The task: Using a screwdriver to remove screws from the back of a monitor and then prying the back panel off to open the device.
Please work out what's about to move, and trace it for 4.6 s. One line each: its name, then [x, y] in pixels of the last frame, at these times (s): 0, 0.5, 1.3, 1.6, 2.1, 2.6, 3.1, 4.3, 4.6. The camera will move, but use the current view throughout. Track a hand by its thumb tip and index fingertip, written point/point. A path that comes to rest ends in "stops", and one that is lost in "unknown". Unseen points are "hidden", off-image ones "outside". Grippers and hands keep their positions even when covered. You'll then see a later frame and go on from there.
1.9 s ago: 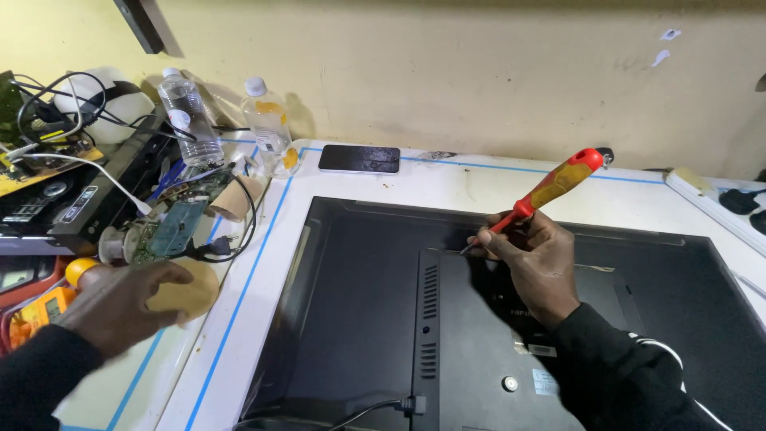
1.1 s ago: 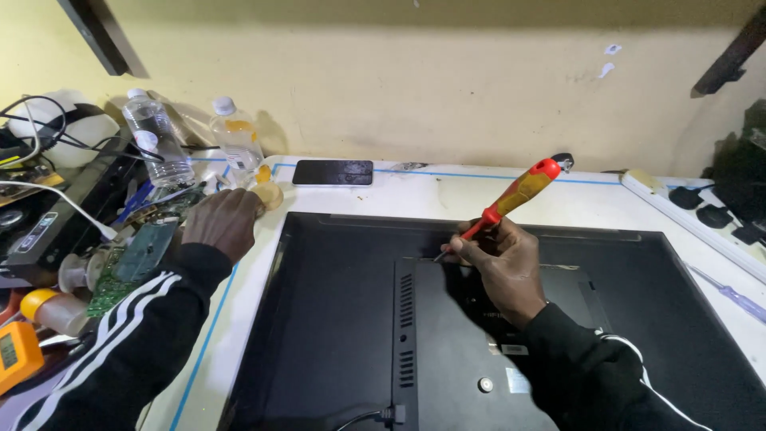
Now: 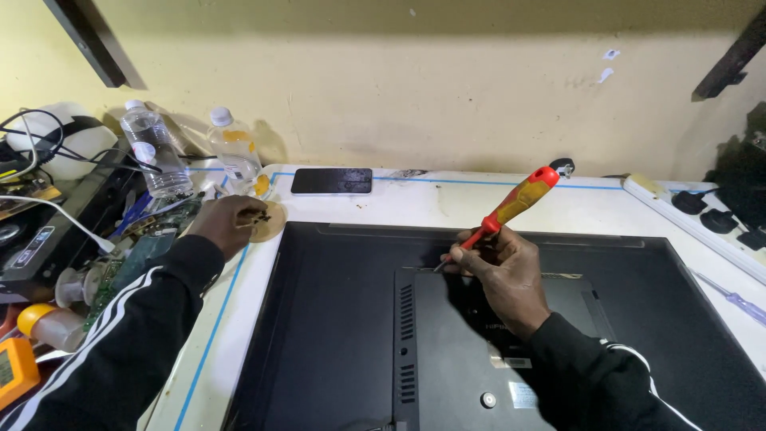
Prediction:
red and yellow screwdriver: [511, 207] [664, 194] [701, 215] [675, 208] [663, 211] [634, 204] [553, 198] stops
left hand: [250, 225]/[263, 206] [351, 221]/[372, 197] [545, 275]/[545, 250] [545, 278]/[544, 255] [492, 229]/[501, 214] [493, 232]/[510, 229] [490, 242]/[511, 241] [487, 262]/[482, 263] [483, 263]/[483, 263]
right hand: [450, 252]/[459, 236] [575, 226]/[597, 196] [673, 212]/[659, 210] [643, 214]/[638, 217] [635, 217]/[637, 220] [599, 217]/[600, 214] [525, 219]/[538, 216] [527, 229]/[538, 185] [535, 217]/[544, 187]

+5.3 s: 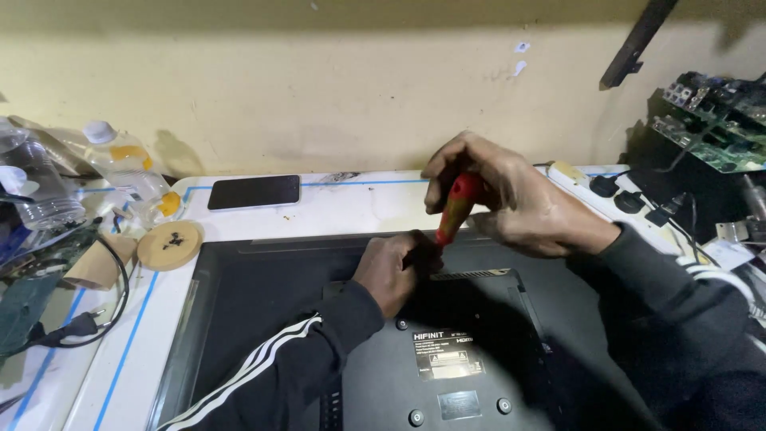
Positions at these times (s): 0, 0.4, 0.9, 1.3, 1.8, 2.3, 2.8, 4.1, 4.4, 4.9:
red and yellow screwdriver: [455, 212] [442, 217] [450, 216] [454, 205] [423, 213] [429, 218] [428, 214] [505, 196] [499, 199] [519, 204]
left hand: [433, 259]/[441, 256] [425, 273]/[425, 250] [423, 272]/[431, 244] [419, 261]/[417, 264] [429, 269]/[422, 273] [438, 280]/[431, 269] [435, 277]/[418, 274] [451, 284]/[425, 282] [448, 272]/[426, 278] [436, 264]/[423, 271]
right hand: [485, 231]/[439, 192] [431, 261]/[438, 244] [428, 262]/[445, 246] [414, 256]/[429, 241] [409, 268]/[415, 247] [410, 265]/[422, 251] [415, 261]/[421, 248] [455, 250]/[462, 237] [449, 253]/[459, 239] [454, 248]/[460, 231]

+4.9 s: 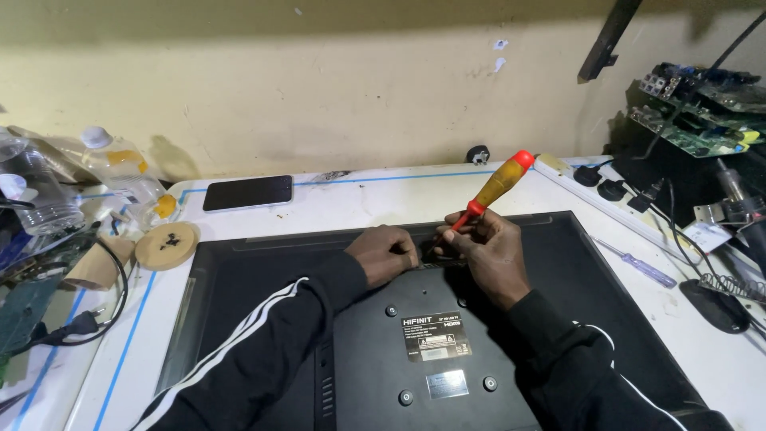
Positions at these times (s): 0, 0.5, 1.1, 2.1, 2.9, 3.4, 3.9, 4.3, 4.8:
red and yellow screwdriver: [494, 190] [495, 191] [491, 190] [526, 183] [563, 193] [565, 191] [543, 197] [528, 207] [521, 204]
left hand: [421, 252]/[410, 259] [421, 259]/[419, 259] [417, 260]/[415, 258] [165, 239]/[166, 239] [472, 266]/[466, 257] [494, 273]/[490, 255] [487, 271]/[473, 252] [490, 267]/[483, 258] [478, 248]/[468, 262]
right hand: [435, 234]/[441, 219] [434, 235]/[442, 218] [434, 235]/[440, 218] [462, 222]/[481, 189] [533, 202]/[539, 202] [533, 198]/[541, 198] [515, 210]/[521, 212] [506, 230]/[506, 223] [502, 226]/[505, 207]

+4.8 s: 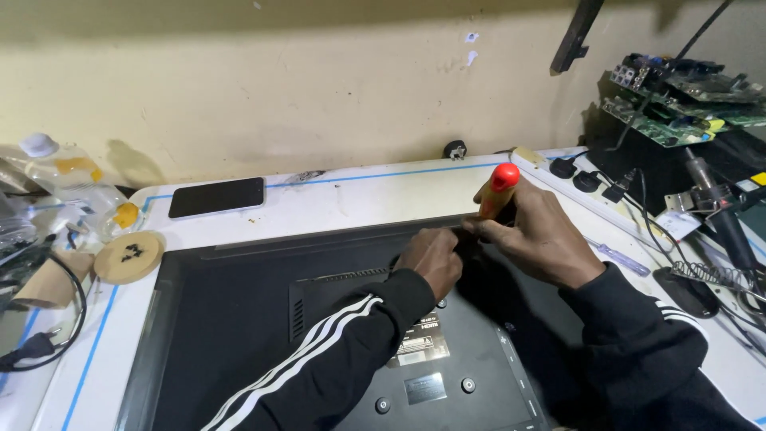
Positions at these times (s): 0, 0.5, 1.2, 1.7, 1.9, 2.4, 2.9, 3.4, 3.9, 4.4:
red and yellow screwdriver: [494, 201] [493, 190] [501, 195] [501, 196] [490, 197] [509, 198] [481, 200] [498, 193] [497, 189] [478, 197]
left hand: [455, 246]/[446, 261] [456, 250]/[449, 260] [467, 241]/[466, 236] [459, 250]/[456, 248] [465, 250]/[458, 249] [466, 252]/[463, 252] [463, 251]/[450, 259] [470, 257]/[451, 258] [475, 261]/[449, 263] [481, 257]/[458, 254]
right hand: [476, 224]/[479, 204] [478, 197]/[500, 164] [465, 233]/[487, 209] [459, 237]/[477, 226] [464, 238]/[486, 233] [468, 237]/[489, 225] [456, 244]/[470, 229] [461, 241]/[476, 228] [465, 241]/[472, 229] [459, 245]/[466, 231]

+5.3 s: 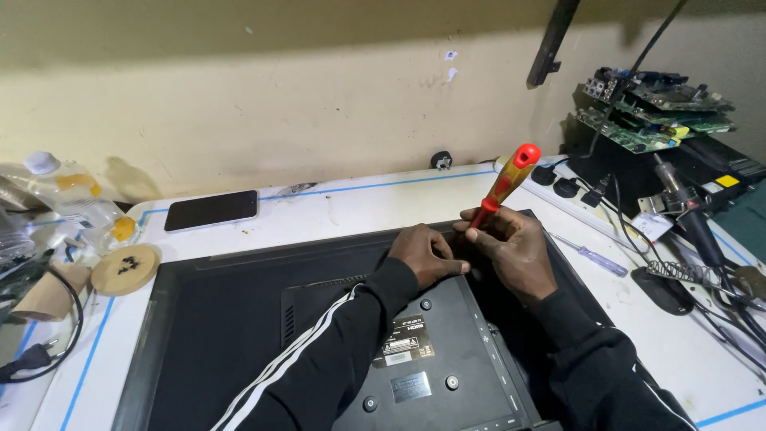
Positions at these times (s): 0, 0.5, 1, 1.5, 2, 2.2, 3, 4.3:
red and yellow screwdriver: [503, 187] [507, 184] [507, 185] [509, 188] [498, 193] [488, 205] [536, 190] [526, 203]
left hand: [467, 261]/[449, 264] [473, 262]/[445, 260] [470, 260]/[445, 246] [470, 260]/[446, 252] [468, 262]/[443, 245] [468, 264]/[445, 246] [451, 252]/[449, 260] [447, 245]/[447, 253]
right hand: [461, 234]/[463, 214] [464, 233]/[468, 215] [464, 232]/[470, 217] [464, 233]/[471, 219] [455, 240]/[462, 227] [454, 245]/[461, 233] [478, 225]/[489, 216] [470, 236]/[476, 230]

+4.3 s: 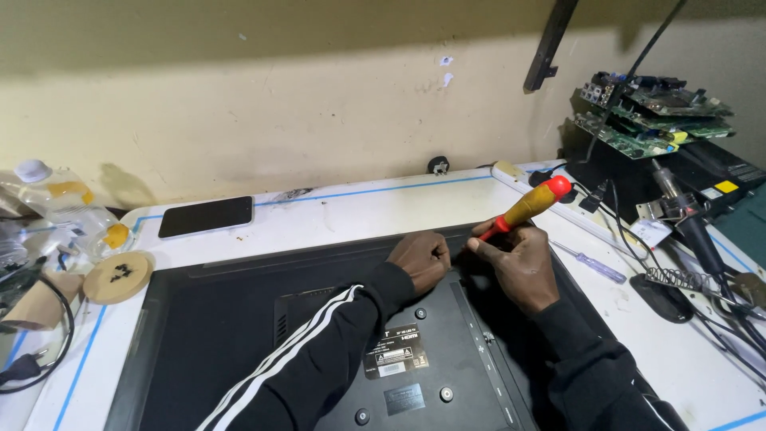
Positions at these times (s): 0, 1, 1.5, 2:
red and yellow screwdriver: [523, 211] [526, 211] [503, 189] [561, 275]
left hand: [444, 252]/[444, 261] [411, 255]/[411, 257] [92, 265]/[105, 260] [115, 282]/[108, 249]
right hand: [467, 244]/[473, 237] [471, 243]/[480, 230] [530, 225]/[532, 216] [591, 303]/[589, 289]

